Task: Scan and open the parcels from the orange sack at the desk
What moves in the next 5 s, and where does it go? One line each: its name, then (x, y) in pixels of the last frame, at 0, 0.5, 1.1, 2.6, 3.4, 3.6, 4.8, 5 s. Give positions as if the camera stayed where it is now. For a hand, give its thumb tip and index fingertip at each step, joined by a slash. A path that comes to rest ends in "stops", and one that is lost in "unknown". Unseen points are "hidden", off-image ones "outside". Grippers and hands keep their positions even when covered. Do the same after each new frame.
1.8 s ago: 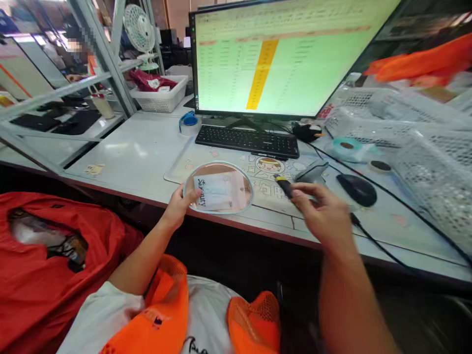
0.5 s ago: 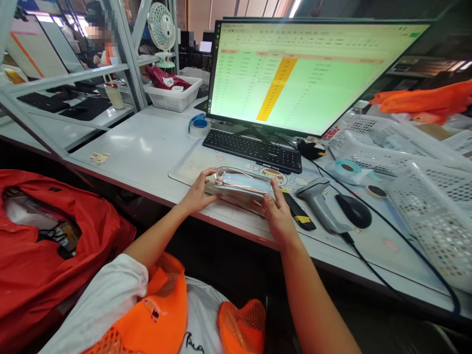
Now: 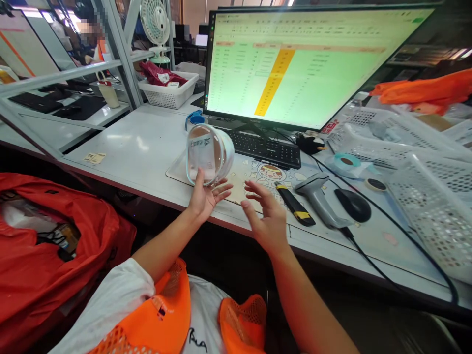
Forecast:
clear zip case with light blue trim: (209, 154) (215, 172) (244, 173) (215, 170) (179, 160) stops
beige silicone bra cup: hidden hidden hidden hidden (244, 155) (230, 168) (231, 206) (231, 207)
left hand: (199, 165)/(221, 174) (213, 183)/(238, 182) (227, 202)/(218, 176) (216, 170)/(214, 160) (210, 162)/(204, 155) (212, 154)/(206, 161) (226, 184)/(214, 194) (227, 186)/(214, 195)
right hand: (244, 200)/(248, 179) (229, 196)/(228, 182) (299, 193)/(295, 182) (213, 172)/(214, 164) (255, 169)/(239, 148) (247, 176)/(235, 156) (228, 192)/(226, 198) (229, 192)/(225, 198)

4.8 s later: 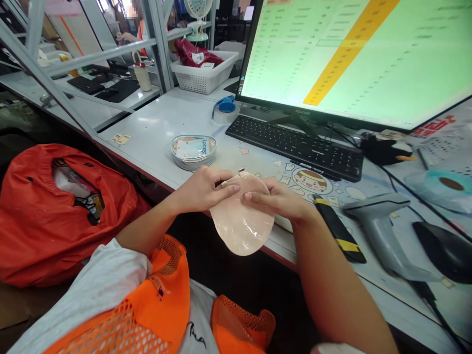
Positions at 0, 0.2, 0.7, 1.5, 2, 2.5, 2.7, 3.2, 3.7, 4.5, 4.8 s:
beige silicone bra cup: (243, 214) (242, 215) (241, 212) (245, 199) (244, 201) hidden hidden hidden hidden hidden (290, 151)
left hand: (241, 187)/(224, 195) (241, 190)/(223, 197) (239, 175)/(219, 191) (259, 170)/(248, 185) (263, 169)/(250, 182) unknown
right hand: (243, 196)/(240, 202) (244, 197)/(239, 202) (244, 194)/(245, 200) (250, 186)/(257, 192) (250, 186)/(258, 184) unknown

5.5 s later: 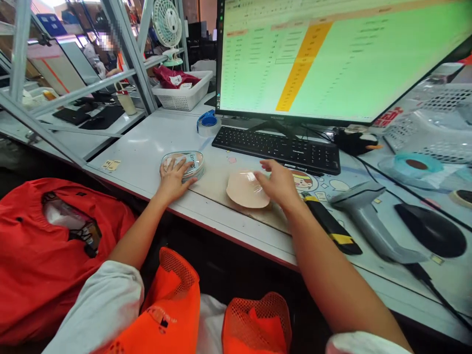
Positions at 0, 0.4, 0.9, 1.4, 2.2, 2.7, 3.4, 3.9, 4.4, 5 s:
clear zip case with light blue trim: (183, 165) (187, 171) (192, 178) (197, 175) (179, 166) (179, 166) (179, 166) (179, 166) (179, 166) (189, 169)
beige silicone bra cup: (248, 190) (244, 194) (244, 194) (244, 194) (244, 194) (244, 194) (244, 194) (244, 194) (240, 205) (225, 179)
beige silicone bra cup: hidden hidden hidden (207, 180) (258, 212) (240, 260) (244, 258) (253, 184) (246, 186) (231, 163)
left hand: (194, 178)/(192, 163) (191, 178)/(194, 172) (192, 179)/(195, 173) (194, 172)/(196, 167) (208, 197)/(212, 203) (196, 229)/(195, 239) (197, 225)/(203, 229) (227, 184)/(222, 187) (222, 179)/(223, 163) (188, 180)/(184, 158)
right hand: (256, 171)/(257, 164) (209, 174)/(207, 174) (198, 177)/(200, 179) (212, 174)/(215, 176) (284, 215)/(288, 209) (265, 275)/(278, 265) (267, 275)/(283, 266) (270, 172)/(270, 174) (258, 183)/(257, 178) (246, 165)/(241, 160)

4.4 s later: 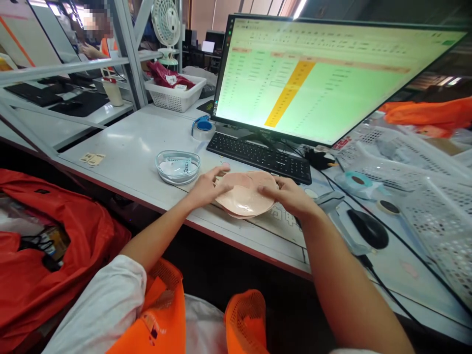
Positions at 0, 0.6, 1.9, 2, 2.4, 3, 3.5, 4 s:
clear zip case with light blue trim: (178, 166) (188, 170) (217, 185) (224, 183) (224, 191) stops
beige silicone bra cup: (244, 208) (230, 183) (247, 207) (235, 202) hidden hidden hidden hidden
beige silicone bra cup: (246, 191) (233, 168) (248, 191) (236, 188) (225, 191) stops
left hand: (226, 183)/(226, 167) (186, 182)/(183, 159) (220, 194)/(205, 167) (226, 198)/(209, 169) (220, 216)/(214, 175) (221, 203)/(214, 174) (212, 184)/(207, 178) (209, 191)/(203, 179)
right hand: (258, 188)/(254, 184) (248, 171)/(243, 166) (256, 190)/(253, 187) (244, 187)/(243, 185) (237, 188)/(238, 180) (233, 209)/(227, 205) (247, 200)/(246, 199) (261, 217)/(272, 199)

